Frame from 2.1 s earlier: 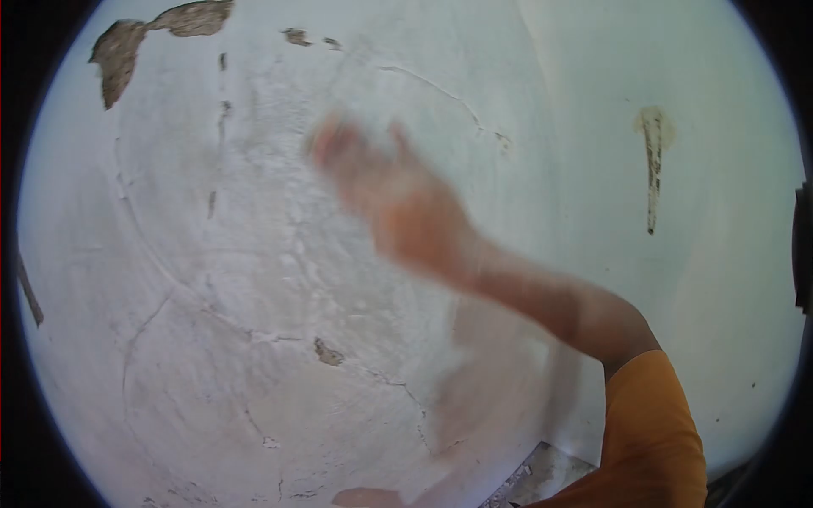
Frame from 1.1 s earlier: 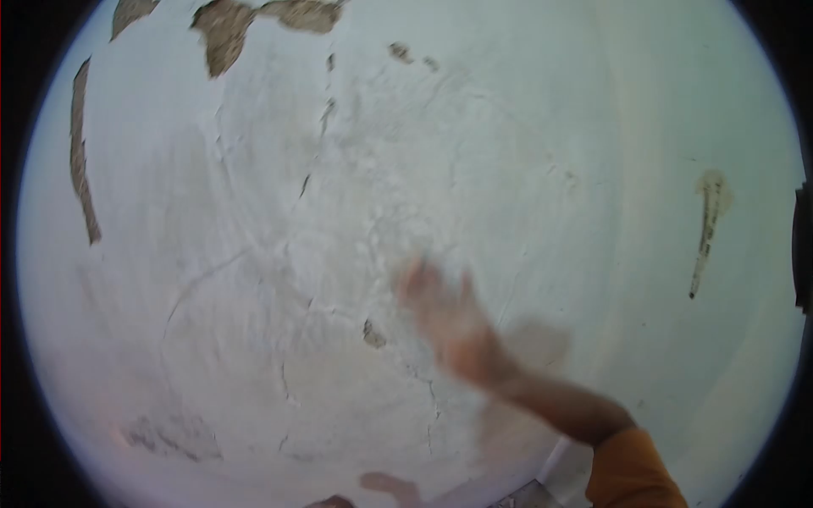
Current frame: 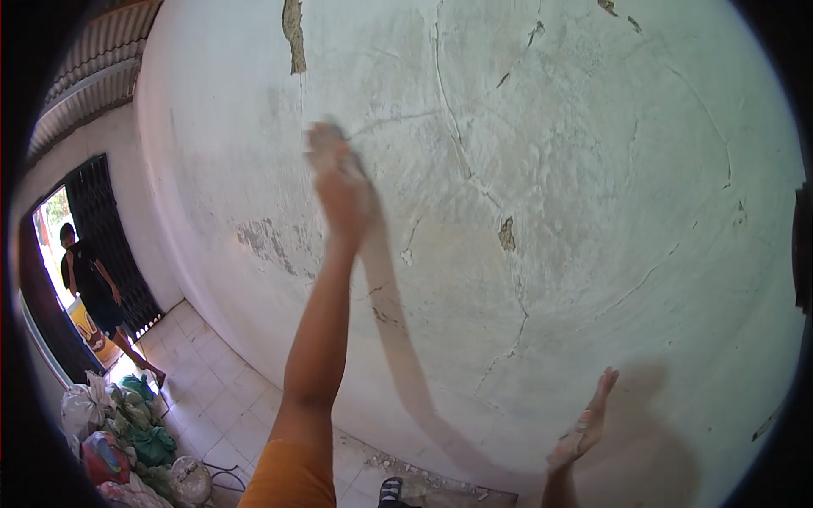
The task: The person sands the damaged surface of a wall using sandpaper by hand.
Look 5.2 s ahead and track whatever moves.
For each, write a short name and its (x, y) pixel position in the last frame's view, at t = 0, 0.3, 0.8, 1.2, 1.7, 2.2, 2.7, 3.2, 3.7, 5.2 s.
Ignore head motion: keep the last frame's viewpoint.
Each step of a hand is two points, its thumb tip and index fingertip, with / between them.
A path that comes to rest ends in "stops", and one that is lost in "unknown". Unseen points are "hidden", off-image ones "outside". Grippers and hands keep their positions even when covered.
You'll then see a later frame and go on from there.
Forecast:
folded sandpaper piece: (605, 385) (648, 366) (645, 341) (645, 341) (642, 341) (651, 348) (643, 350) (640, 345) (634, 343) (623, 343)
folded sandpaper with blue-printed backing: (333, 133) (329, 78) (311, 125) (327, 135) (327, 127) (274, 90) (280, 123) (315, 84) (308, 123) (333, 72)
left hand: (361, 162)/(341, 131) (343, 97)/(330, 74) (314, 142)/(310, 114) (328, 148)/(324, 120) (326, 139)/(325, 114) (284, 106)/(277, 88) (279, 131)/(277, 114) (315, 112)/(315, 84) (303, 137)/(309, 111) (328, 110)/(331, 84)
right hand: (593, 414)/(603, 376) (648, 380)/(632, 378) (644, 334)/(632, 351) (641, 338)/(627, 351) (642, 339)/(627, 346) (657, 346)/(663, 335) (658, 342)/(665, 334) (654, 339)/(658, 331) (650, 335)/(649, 325) (639, 338)/(629, 332)

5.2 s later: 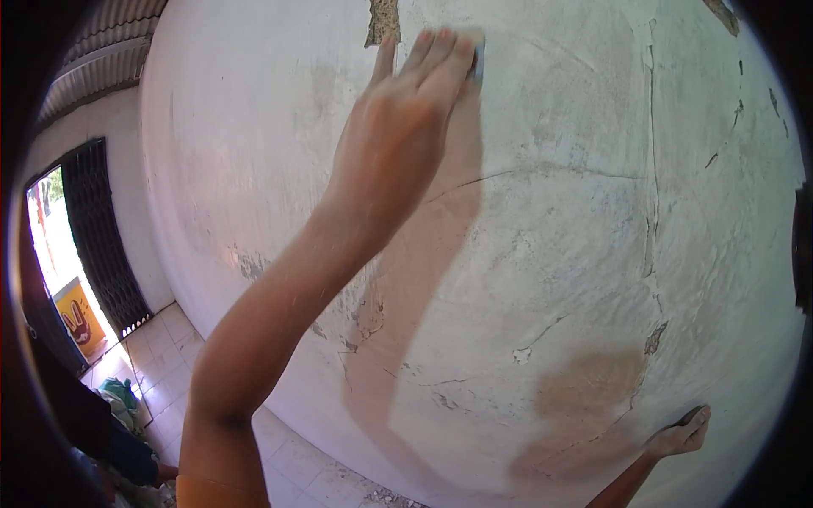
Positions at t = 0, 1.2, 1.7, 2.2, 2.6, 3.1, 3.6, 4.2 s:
folded sandpaper piece: (691, 415) (689, 417) (690, 415) (690, 416) (549, 472) (458, 407) (444, 348) (445, 351)
folded sandpaper with blue-printed backing: (467, 55) (449, 156) (474, 51) (386, 407) (364, 488) (256, 265) (267, 92) (239, 65)
left hand: (447, 119)/(457, 75) (433, 168)/(450, 131) (453, 104)/(476, 62) (381, 419)/(385, 396) (346, 486)/(369, 486) (263, 290)/(256, 257) (270, 100)/(271, 69) (250, 97)/(250, 63)
right hand: (707, 411)/(696, 404) (706, 413)/(696, 405) (704, 412)/(691, 408) (707, 408)/(691, 409) (544, 472)/(541, 471) (436, 394)/(442, 417) (427, 330)/(434, 358) (433, 328)/(438, 354)

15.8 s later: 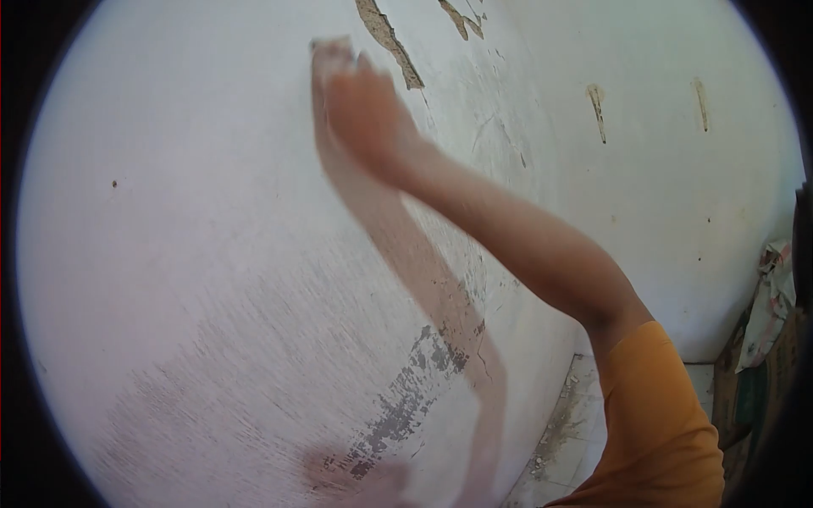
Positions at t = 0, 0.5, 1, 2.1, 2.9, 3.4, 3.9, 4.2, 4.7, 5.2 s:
folded sandpaper piece: hidden hidden (308, 398) (515, 262) (505, 256) stops
folded sandpaper with blue-printed backing: hidden hidden hidden (266, 344) (265, 100) (231, 265) (212, 249) (209, 235) (220, 295) (229, 206)

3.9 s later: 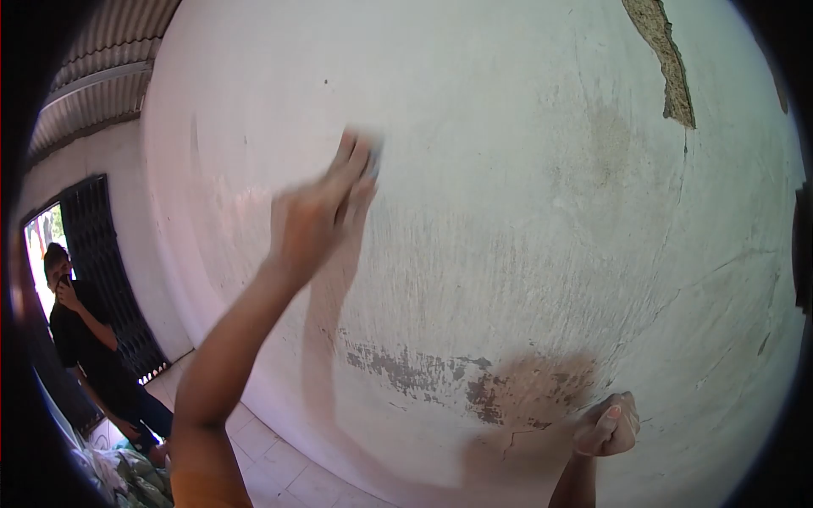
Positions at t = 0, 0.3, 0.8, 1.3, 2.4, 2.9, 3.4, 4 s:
folded sandpaper piece: (622, 408) (619, 408) (619, 410) (616, 411) (618, 414) (617, 414) (614, 416) (612, 421)
folded sandpaper with blue-printed backing: (366, 155) (370, 145) (358, 186) (389, 134) (371, 187) (380, 179) (400, 122) (410, 92)
left hand: (369, 161)/(372, 128) (363, 167)/(371, 129) (362, 202)/(359, 164) (392, 156)/(389, 119) (368, 199)/(376, 161) (384, 182)/(386, 148) (395, 149)/(394, 115) (392, 140)/(393, 107)
right hand: (617, 408)/(601, 425) (618, 405)/(600, 425) (613, 401)/(599, 427) (611, 403)/(598, 427) (609, 410)/(596, 432) (605, 416)/(590, 429) (604, 415)/(591, 430) (600, 427)/(585, 436)

